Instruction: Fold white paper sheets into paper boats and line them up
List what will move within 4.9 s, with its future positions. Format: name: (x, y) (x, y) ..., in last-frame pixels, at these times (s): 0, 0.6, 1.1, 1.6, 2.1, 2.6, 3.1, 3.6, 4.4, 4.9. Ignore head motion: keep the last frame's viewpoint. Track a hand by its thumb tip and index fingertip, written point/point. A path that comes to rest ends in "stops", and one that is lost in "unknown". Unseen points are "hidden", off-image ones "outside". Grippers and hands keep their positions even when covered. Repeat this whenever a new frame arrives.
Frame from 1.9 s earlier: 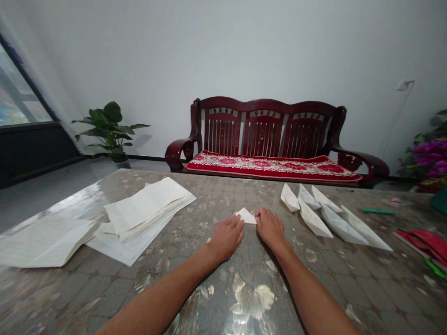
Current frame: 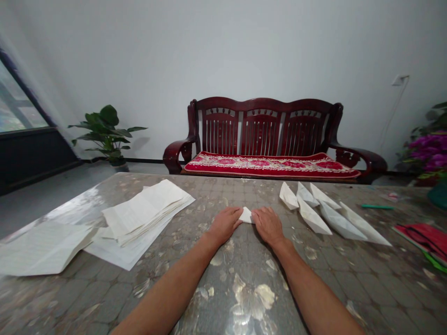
left hand: (241, 221)/(245, 212) (236, 219)/(245, 208) (240, 217)/(245, 207) (233, 215)/(239, 211) (239, 222)/(239, 220) (240, 222)/(242, 222) (238, 223)/(245, 215) (242, 224)/(243, 213) (244, 229)/(245, 216) (246, 230)/(247, 217)
right hand: (253, 213)/(253, 216) (252, 210)/(253, 199) (250, 215)/(248, 203) (252, 217)/(246, 206) (253, 221)/(245, 219) (252, 220)/(244, 220) (249, 220)/(242, 216) (246, 223)/(243, 211) (245, 220)/(244, 210) (251, 218)/(249, 208)

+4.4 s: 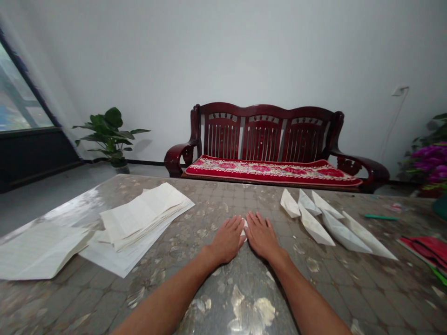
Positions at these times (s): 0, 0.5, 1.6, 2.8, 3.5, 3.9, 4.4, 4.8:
left hand: (244, 236)/(245, 223) (246, 238)/(247, 225) (243, 232)/(246, 221) (234, 221)/(230, 224) (235, 229)/(245, 222) (242, 232)/(244, 222) (237, 228)/(238, 221) (237, 232)/(238, 225)
right hand: (245, 227)/(244, 216) (251, 225)/(250, 214) (246, 232)/(242, 228) (251, 223)/(255, 227) (249, 223)/(253, 223) (251, 223)/(252, 220) (256, 220)/(254, 222) (251, 226)/(252, 226)

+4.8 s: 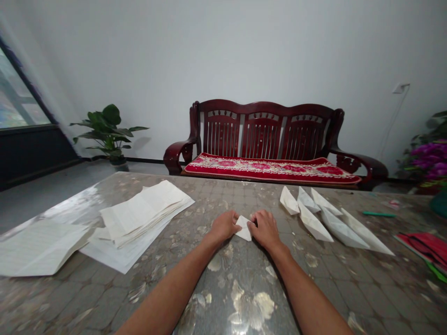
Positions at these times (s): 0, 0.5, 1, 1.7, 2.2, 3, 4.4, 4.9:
small folded white paper: (244, 228) (243, 209) (243, 217) (245, 218) stops
left hand: (237, 229)/(238, 222) (243, 214)/(236, 214) (241, 219)/(244, 213) (241, 222)/(240, 225) (238, 217)/(235, 221) (238, 219)/(235, 222) (238, 218)/(235, 215) (240, 218)/(245, 215)
right hand: (251, 222)/(252, 223) (247, 219)/(250, 211) (252, 219)/(249, 221) (247, 222)/(249, 227) (252, 217)/(252, 222) (252, 220)/(254, 225) (252, 219)/(254, 219) (254, 218)/(253, 219)

